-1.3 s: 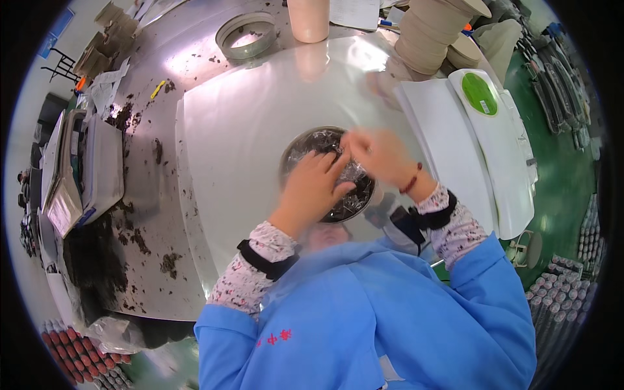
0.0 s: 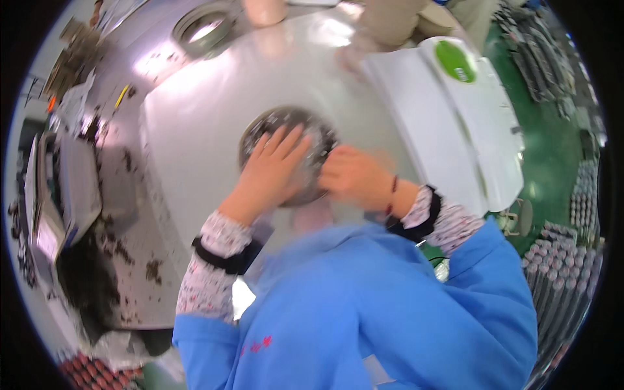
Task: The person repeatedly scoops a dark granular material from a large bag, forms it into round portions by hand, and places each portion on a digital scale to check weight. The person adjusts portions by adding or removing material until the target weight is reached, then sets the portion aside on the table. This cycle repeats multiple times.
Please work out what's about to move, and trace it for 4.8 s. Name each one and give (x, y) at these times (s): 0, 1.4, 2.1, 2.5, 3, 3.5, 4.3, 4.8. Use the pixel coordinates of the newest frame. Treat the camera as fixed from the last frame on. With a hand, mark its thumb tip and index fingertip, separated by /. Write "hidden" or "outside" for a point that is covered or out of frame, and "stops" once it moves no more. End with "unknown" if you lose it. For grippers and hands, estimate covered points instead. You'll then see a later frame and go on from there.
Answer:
plastic-wrapped round seaweed pack: (290, 156) (284, 158) (284, 158) (284, 158) (292, 172) (488, 57) hidden hidden
round green label: (454, 61) (284, 158) (281, 160) (286, 161) (302, 173) (492, 62) hidden hidden
left hand: (292, 184)/(306, 140) (291, 185)/(292, 163) (252, 182)/(249, 161) (250, 169)/(236, 158) (226, 169)/(252, 159) (217, 192)/(221, 175) (223, 287)/(209, 277) (225, 282)/(208, 275)
right hand: (329, 196)/(327, 182) (328, 185)/(303, 175) (273, 177)/(252, 149) (302, 145)/(289, 114) (319, 124)/(303, 112) (500, 93)/(483, 86) (345, 208)/(325, 173) (345, 195)/(318, 173)

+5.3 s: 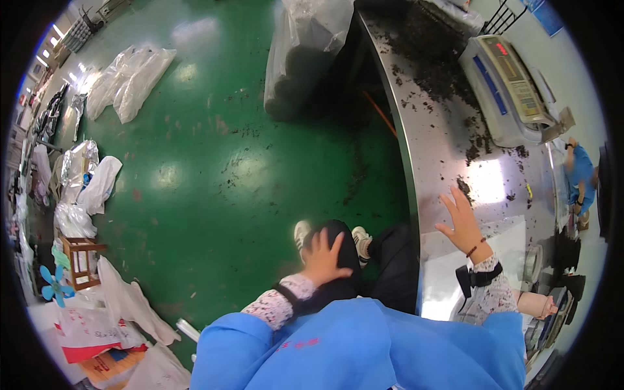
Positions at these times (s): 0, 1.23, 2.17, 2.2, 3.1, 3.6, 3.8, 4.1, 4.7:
dark round seaweed cake: hidden hidden hidden hidden hidden (313, 121) (312, 81) (307, 5) (301, 9)
dark round seaweed cake: hidden hidden hidden hidden hidden hidden hidden (357, 29) (431, 37)
left hand: (346, 272)/(340, 234) (263, 183)/(250, 167) (242, 163)/(231, 149) (242, 162)/(231, 148) (254, 158)/(248, 143) (260, 128)/(273, 149) (267, 57)/(278, 67) outside outside/(282, 9)
right hand: (440, 227)/(444, 196) (320, 137)/(322, 139) (319, 124)/(320, 118) (320, 125)/(321, 120) (358, 121)/(363, 119) (327, 100)/(326, 101) (346, 51)/(343, 58) outside (496, 130)/(515, 128)

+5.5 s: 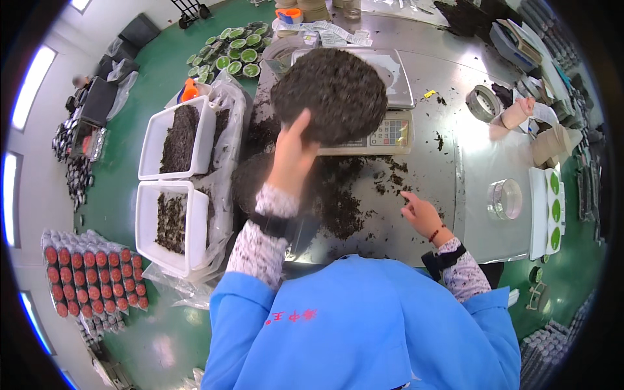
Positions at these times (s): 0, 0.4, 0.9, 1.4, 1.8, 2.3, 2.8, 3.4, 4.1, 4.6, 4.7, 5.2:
dark round seaweed cake: (330, 97) (340, 81) (340, 81) (340, 81) (340, 81) (340, 81) (340, 81) (340, 81) (344, 83) (344, 83) (343, 83) (341, 73)
dark round seaweed cake: (265, 183) (265, 183) (275, 188) (331, 165) (350, 178) (310, 184) (314, 202) (273, 183) stops
dark round seaweed cake: hidden hidden hidden (272, 190) (270, 188) (249, 174) hidden hidden hidden hidden hidden hidden
left hand: (304, 117)/(310, 109) (247, 202)/(239, 199) (259, 201)/(250, 197) (279, 223)/(279, 202) (258, 200)/(255, 189) (228, 188)/(227, 181) (280, 200)/(287, 197) (236, 150)/(231, 134) (336, 100)/(325, 64) (337, 99)/(321, 61) (338, 99)/(320, 61) (323, 74)/(321, 53)
right hand: (403, 210)/(403, 194) (390, 225)/(389, 213) (286, 201)/(271, 183) (335, 175)/(340, 165) (361, 182)/(365, 178) (332, 164)/(330, 156) (333, 187)/(338, 175) (342, 114)/(341, 106) (342, 100)/(335, 81) (337, 83)/(337, 79) (338, 82)/(335, 76) (364, 123)/(362, 104)

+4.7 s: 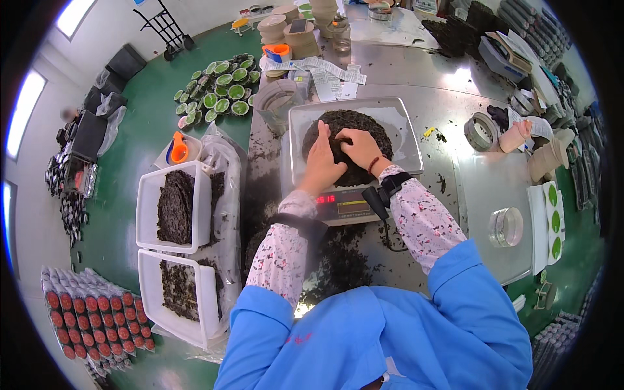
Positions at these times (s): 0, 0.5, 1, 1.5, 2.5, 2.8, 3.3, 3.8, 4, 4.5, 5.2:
dark round seaweed cake: (348, 147) (350, 147) (351, 151) (439, 208) (433, 213) stops
dark round seaweed cake: (280, 257) (280, 257) (280, 257) (280, 257) (281, 241) (323, 213) (333, 160) (333, 160) (333, 160) hidden hidden
dark round seaweed cake: hidden hidden hidden hidden hidden (280, 262) (280, 262) (309, 245) (326, 210) (339, 152) (339, 152)
dark round seaweed cake: hidden hidden hidden hidden hidden hidden hidden (282, 250) (274, 256) (322, 262) (374, 227)
dark round seaweed cake: hidden hidden hidden hidden hidden hidden hidden hidden hidden (269, 265) (283, 261)
left hand: (342, 163)/(320, 121) (327, 144)/(323, 117) outside (347, 269)/(360, 252) (254, 271)/(246, 268) (279, 274)/(254, 266) (274, 275)/(270, 260) (268, 282)/(265, 267) (248, 291)/(242, 274) (283, 284)/(283, 271) (259, 270)/(257, 262)
right hand: (340, 143)/(337, 135) (379, 213)/(378, 196) (365, 187)/(356, 165) (441, 228)/(437, 211) (306, 235)/(308, 224) (350, 213)/(353, 198) (317, 275)/(309, 243) (322, 253)/(315, 246) (351, 217)/(346, 207) (344, 263)/(312, 266) (386, 252)/(395, 233)

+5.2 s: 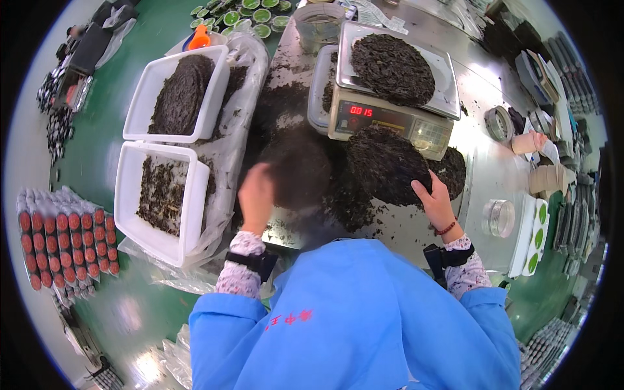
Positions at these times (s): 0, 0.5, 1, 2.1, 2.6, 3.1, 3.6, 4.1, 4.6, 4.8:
dark round seaweed cake: (392, 70) (392, 70) (391, 67) (409, 62) (409, 62) (474, 115) (446, 172) stops
dark round seaweed cake: (389, 166) (323, 159) (291, 100) (355, 33) (254, 41) (391, 58) (399, 78) (399, 78) (404, 77) (463, 120)
dark round seaweed cake: (295, 170) (273, 157) hidden hidden hidden hidden hidden hidden hidden hidden
left hand: (265, 176)/(265, 165) (262, 178)/(268, 164) (261, 125)/(276, 115) (345, 49)/(364, 51) (244, 74)/(249, 65) (365, 85)/(387, 60) (286, 165)/(285, 142) (276, 189)/(247, 178) (278, 190)/(249, 176) (269, 192)/(247, 187)
right hand: (413, 183)/(420, 170) (370, 152)/(359, 138) (401, 74)/(404, 63) (408, 83)/(403, 76) (410, 114)/(414, 93) (474, 148)/(472, 123) (430, 198)/(440, 176) (458, 169)/(465, 157) (412, 115)/(408, 88) (467, 151)/(464, 127)

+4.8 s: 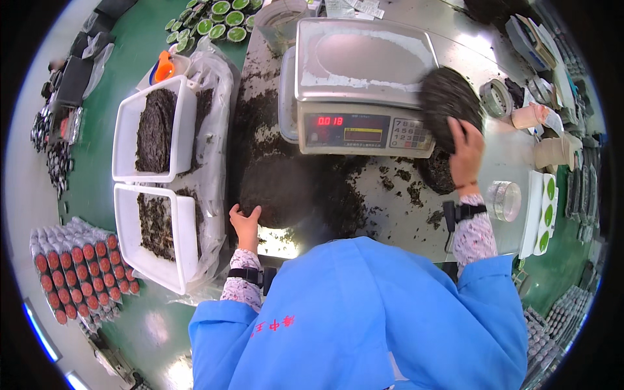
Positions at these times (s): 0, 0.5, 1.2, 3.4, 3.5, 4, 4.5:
dark round seaweed cake: (450, 110) (442, 169) stops
dark round seaweed cake: (276, 192) (277, 189) (329, 139) hidden hidden hidden hidden
dark round seaweed cake: hidden hidden (266, 182) (376, 66) stops
dark round seaweed cake: hidden hidden hidden (334, 136) (351, 128) (327, 171) (289, 185)
dark round seaweed cake: hidden hidden hidden (286, 198) (286, 197) (254, 191) hidden
left hand: (259, 207)/(238, 205) (263, 218)/(255, 200) (235, 215)/(234, 203) (295, 230)/(287, 205) (292, 231)/(290, 209) (236, 213)/(241, 207) (255, 213)/(249, 199)
right hand: (459, 144)/(452, 119) (334, 220)/(328, 191) (355, 149)/(358, 120) (347, 163)/(346, 149) (367, 156)/(367, 141) (368, 170)/(362, 151) (327, 170)/(333, 132)

